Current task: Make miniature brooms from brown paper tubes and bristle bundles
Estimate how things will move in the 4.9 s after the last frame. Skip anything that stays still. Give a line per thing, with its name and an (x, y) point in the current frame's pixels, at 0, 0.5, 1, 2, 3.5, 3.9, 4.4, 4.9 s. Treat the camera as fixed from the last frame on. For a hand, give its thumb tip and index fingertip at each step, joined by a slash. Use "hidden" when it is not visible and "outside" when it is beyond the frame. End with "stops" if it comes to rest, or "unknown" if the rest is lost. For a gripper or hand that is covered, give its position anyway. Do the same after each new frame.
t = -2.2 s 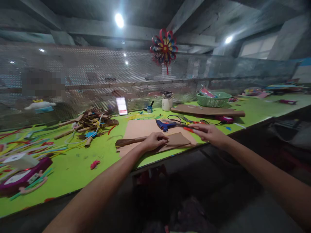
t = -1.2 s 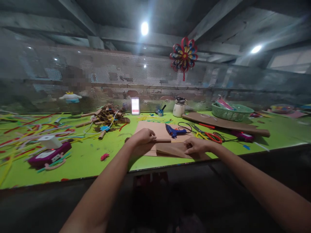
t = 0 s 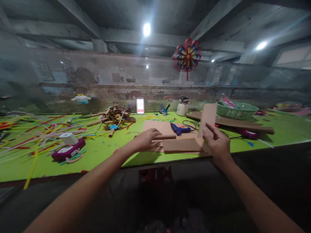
miniature brown paper broom: (158, 138) (157, 137) (157, 137) (155, 136) (151, 136) (148, 141) (149, 141) (150, 140)
narrow brown paper strip: (207, 122) (221, 137) (197, 139) (184, 169) (162, 143) stops
wide brown paper piece: (181, 146) (186, 135) (164, 129) (135, 122) stops
left hand: (160, 142)/(163, 136) (165, 130)/(168, 130) (135, 115)/(136, 114) (143, 138)/(145, 139) (139, 137)/(142, 136) (137, 143)/(140, 141) stops
right hand: (204, 132)/(206, 125) (218, 147)/(217, 142) (200, 160)/(198, 150) (193, 183)/(181, 172) (176, 136)/(171, 136) (170, 138)/(172, 139) (178, 137)/(178, 138) (178, 143)/(180, 147)

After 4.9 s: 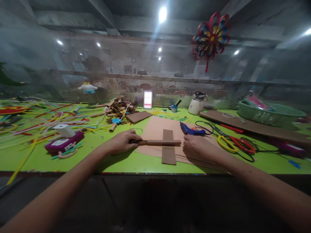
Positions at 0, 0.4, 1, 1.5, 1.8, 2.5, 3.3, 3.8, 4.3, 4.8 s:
miniature brown paper broom: (153, 142) (154, 145) (153, 144) (152, 144) (151, 145) (149, 144) (151, 144) (150, 144) (150, 147) (148, 152)
narrow brown paper strip: (168, 148) (168, 148) (168, 148) (168, 148) (167, 147) (166, 143) (168, 139) stops
left hand: (138, 145)/(143, 141) (141, 144)/(144, 143) (141, 144)/(143, 143) (165, 144)/(165, 143) (166, 145)/(165, 146) (163, 146)/(164, 145) (163, 142)/(161, 144) (165, 144)/(166, 145) (167, 148)/(166, 149) (165, 154)/(163, 155)
right hand: (187, 149)/(189, 153) (195, 148)/(198, 152) (174, 146)/(172, 148) (174, 145)/(172, 148) (172, 159)/(170, 159) (173, 152)/(167, 153) (167, 133)/(166, 129) (172, 141)/(171, 142) (171, 148)/(170, 149) (176, 157)/(170, 154)

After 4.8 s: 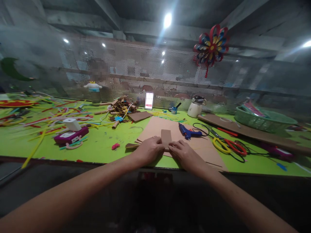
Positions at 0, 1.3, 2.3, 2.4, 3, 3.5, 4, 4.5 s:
miniature brown paper broom: (148, 148) (155, 146) (149, 146) stops
right hand: (173, 154)/(167, 151) (187, 158)/(189, 162) (172, 151)/(171, 149) (173, 150)/(169, 148) (173, 152)/(168, 149) (173, 152)/(169, 147) (170, 150)/(168, 148) (168, 151)/(170, 154)

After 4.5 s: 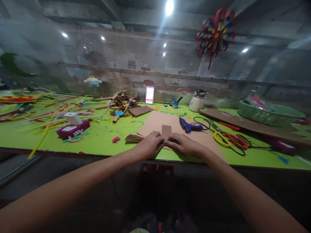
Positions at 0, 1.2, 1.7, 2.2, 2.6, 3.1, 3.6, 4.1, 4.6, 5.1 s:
miniature brown paper broom: (148, 140) (149, 138) (148, 137) (149, 133) (149, 133) (150, 130) (149, 128) (151, 124) (156, 121) (163, 132)
narrow brown paper strip: (166, 133) (165, 133) (165, 133) (164, 131) (164, 131) (164, 129) (164, 128) (160, 127) (165, 137) (174, 161)
left hand: (165, 144)/(163, 144) (165, 146)/(165, 144) (167, 144)/(167, 142) (167, 144)/(163, 141) (167, 140)/(163, 136) (163, 131)/(161, 131) (162, 129)/(161, 128) (157, 126)/(158, 123) (162, 132)/(167, 131) (173, 151)/(176, 150)
right hand: (166, 144)/(169, 147) (170, 140)/(172, 146) (171, 146)/(168, 142) (172, 138)/(168, 135) (174, 141)/(169, 137) (172, 133)/(169, 131) (170, 131)/(167, 132) (164, 128)/(166, 132) (169, 139)/(166, 145) (177, 161)/(168, 164)

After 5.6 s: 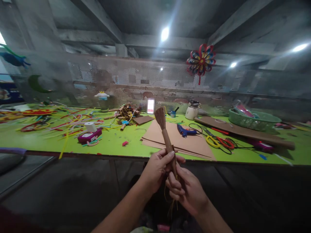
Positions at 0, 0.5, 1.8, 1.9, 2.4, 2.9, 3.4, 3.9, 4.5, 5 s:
miniature brown paper broom: (167, 141) (167, 143) (160, 145) (161, 146) (161, 145) (163, 146) (159, 147) (156, 153) (153, 148) (155, 153)
narrow brown paper strip: (173, 164) (175, 165) (171, 167) (171, 167) (168, 166) (169, 173) (169, 168) (167, 170) (163, 167) (164, 169)
left hand: (175, 152)/(177, 153) (175, 156)/(178, 157) (166, 153)/(169, 153) (166, 152)/(169, 151) (166, 153)/(170, 154) (171, 160)/(175, 160) (168, 155)/(172, 162) (166, 167)/(166, 160) (162, 160)/(163, 159) (162, 156)/(161, 157)
right hand: (175, 164)/(172, 173) (177, 176)/(174, 168) (173, 176)/(171, 169) (173, 175)/(171, 170) (170, 175)/(168, 173) (169, 180)/(167, 166) (170, 172)/(166, 166) (171, 173)/(167, 179) (167, 181)/(165, 193) (172, 188)/(165, 197)

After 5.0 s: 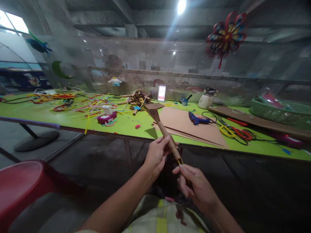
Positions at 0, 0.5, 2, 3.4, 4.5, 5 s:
miniature brown paper broom: (165, 135) (167, 117) (173, 110) (174, 110) stops
narrow brown paper strip: (174, 150) (170, 132) (173, 118) (173, 117) stops
blue hot glue gun: (197, 120) (197, 120) (195, 114) (197, 114) (199, 114) hidden
left hand: (172, 137)/(171, 139) (174, 121)/(172, 124) (175, 112)/(175, 114) (176, 110)/(177, 113) stops
right hand: (180, 166)/(173, 172) (198, 160)/(192, 156) (197, 117)/(193, 123) (198, 118)/(194, 124) (200, 119)/(195, 124) unknown

